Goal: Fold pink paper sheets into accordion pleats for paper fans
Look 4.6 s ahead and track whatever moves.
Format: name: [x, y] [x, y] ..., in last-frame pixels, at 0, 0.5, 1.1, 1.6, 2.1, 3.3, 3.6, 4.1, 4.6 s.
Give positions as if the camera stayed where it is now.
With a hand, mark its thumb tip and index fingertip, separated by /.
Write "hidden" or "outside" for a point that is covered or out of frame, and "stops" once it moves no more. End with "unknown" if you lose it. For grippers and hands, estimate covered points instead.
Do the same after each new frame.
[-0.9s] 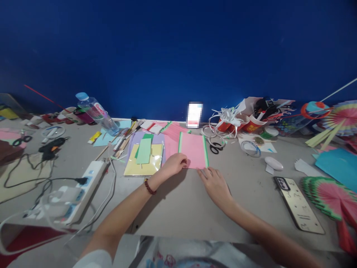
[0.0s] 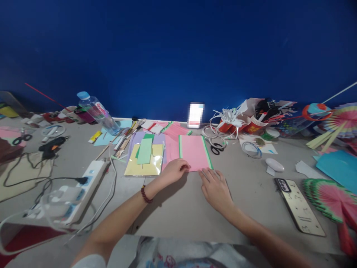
pink paper sheet with green edges: [195, 152] [194, 152] [195, 152] [195, 152] [195, 152] [195, 152] [194, 151] [193, 154] [194, 162]
left hand: [186, 168]/[190, 170] [185, 168]/[189, 172] [183, 168]/[186, 171] [183, 168]/[186, 170] [183, 169]/[186, 171] [183, 168]/[184, 172] [186, 168]/[189, 167] [197, 158]/[194, 157] [198, 156]/[200, 153]
right hand: [204, 182]/[199, 172] [204, 182]/[197, 172] [202, 183]/[195, 170] [201, 183]/[195, 171] [199, 183]/[193, 171] [198, 183]/[191, 170] [196, 177]/[193, 170] [194, 167]/[190, 163] [202, 156]/[197, 155]

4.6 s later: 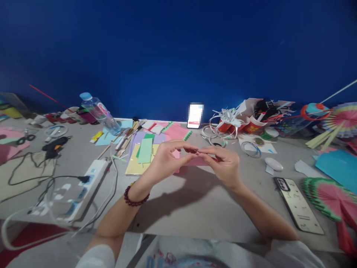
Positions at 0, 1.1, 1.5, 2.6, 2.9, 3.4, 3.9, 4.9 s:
pink paper sheet with green edges: [192, 160] [198, 163] [196, 161] [197, 161] [192, 161] [190, 161] [193, 161] [203, 147]
left hand: [197, 154]/[199, 152] [196, 153]/[199, 155] [196, 150]/[195, 149] [197, 156]/[200, 149] [192, 147]/[190, 151] [182, 136]/[181, 141] [181, 136]/[180, 143] [197, 144]/[197, 156]
right hand: [200, 154]/[196, 153] [203, 153]/[198, 155] [201, 152]/[198, 153] [205, 154]/[198, 156] [202, 154]/[199, 155] [210, 147]/[205, 147] [212, 143]/[207, 140] [192, 167]/[189, 157]

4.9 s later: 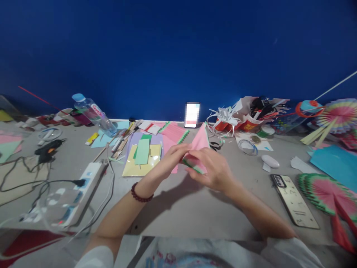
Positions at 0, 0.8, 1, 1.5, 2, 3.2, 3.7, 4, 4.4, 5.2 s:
pink paper sheet with green edges: [199, 147] [199, 165] [200, 163] [195, 163] [193, 164] [191, 161] [192, 161] [192, 162] [188, 173] [193, 171]
left hand: [193, 144]/[194, 156] [187, 152]/[192, 149] [183, 145]/[185, 144] [184, 145]/[183, 145] [182, 144]/[177, 152] [178, 142]/[178, 140] [176, 144]/[179, 143] [177, 149]/[178, 148] [187, 153]/[189, 156] [191, 153]/[196, 155]
right hand: [189, 168]/[185, 157] [209, 138]/[209, 140] [211, 135]/[212, 137] [207, 139]/[207, 141] [207, 141]/[205, 144] [211, 139]/[204, 140] [209, 141]/[205, 139] [208, 142]/[204, 139] [201, 150]/[199, 141] [198, 152]/[194, 151]

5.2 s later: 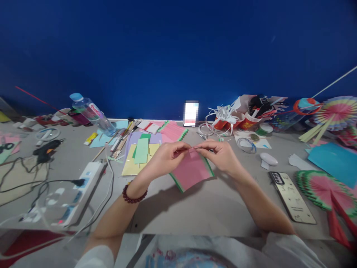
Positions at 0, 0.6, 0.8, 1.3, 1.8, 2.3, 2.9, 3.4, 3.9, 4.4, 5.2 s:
pink paper sheet with green edges: [191, 168] [194, 166] [195, 166] [193, 162] [196, 163] [194, 163] [191, 162] [196, 161] [197, 164] [195, 163] [193, 163]
left hand: [189, 151]/[194, 153] [194, 149]/[195, 150] [194, 150]/[197, 151] [194, 150]/[194, 152] [193, 154]/[196, 154] [193, 153]/[194, 156] [195, 151]/[195, 155] [200, 160]/[198, 155] [200, 160]/[197, 168] [194, 160]/[192, 165] [194, 155]/[197, 156]
right hand: [197, 150]/[192, 149] [199, 151]/[195, 151] [201, 151]/[194, 150] [199, 152]/[194, 152] [201, 153]/[194, 154] [199, 153]/[192, 155] [200, 153]/[197, 155] [200, 155]/[198, 159] [201, 155]/[201, 161] [206, 151]/[205, 155] [198, 150]/[198, 155]

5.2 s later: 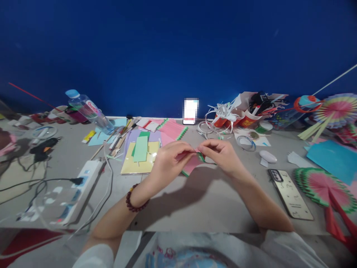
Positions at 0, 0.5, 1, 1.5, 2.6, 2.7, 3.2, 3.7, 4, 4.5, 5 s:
pink paper sheet with green edges: [193, 162] [193, 162] [191, 161] [193, 162] [192, 163] [191, 164] [200, 174] [195, 180] stops
left hand: [194, 153]/[197, 154] [193, 151]/[196, 153] [190, 149]/[196, 150] [193, 150]/[195, 148] [195, 154]/[196, 158] [196, 153]/[197, 157] [182, 148]/[180, 152] [178, 157]/[184, 155] [186, 170]/[190, 158] [188, 171]/[190, 158] [175, 164]/[184, 150]
right hand: [198, 148]/[198, 153] [198, 148]/[197, 151] [197, 151]/[196, 150] [196, 151]/[194, 149] [198, 151]/[194, 151] [197, 150]/[196, 154] [205, 137]/[206, 140] [202, 157]/[201, 157] [200, 163]/[195, 159] [198, 169]/[194, 159] [205, 164]/[198, 158]

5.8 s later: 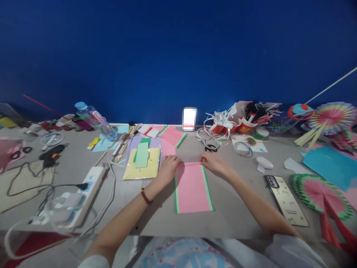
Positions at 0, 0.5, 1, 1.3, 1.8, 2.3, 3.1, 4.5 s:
pink paper sheet with green edges: [192, 187] [192, 174] [191, 155] [191, 157] [191, 157] [191, 157] [190, 156] [189, 154]
left hand: [177, 163]/[181, 163] [180, 155]/[182, 158] [184, 176]/[184, 178] [180, 182]/[186, 178] [187, 190]/[190, 175] [187, 185]/[188, 174] [182, 175]/[183, 176] [184, 169]/[185, 169]
right hand: [203, 162]/[201, 164] [208, 153]/[205, 155] [210, 172]/[205, 171] [211, 178]/[205, 174] [209, 184]/[202, 174] [204, 184]/[197, 175] [204, 173]/[201, 174] [205, 164]/[203, 167]

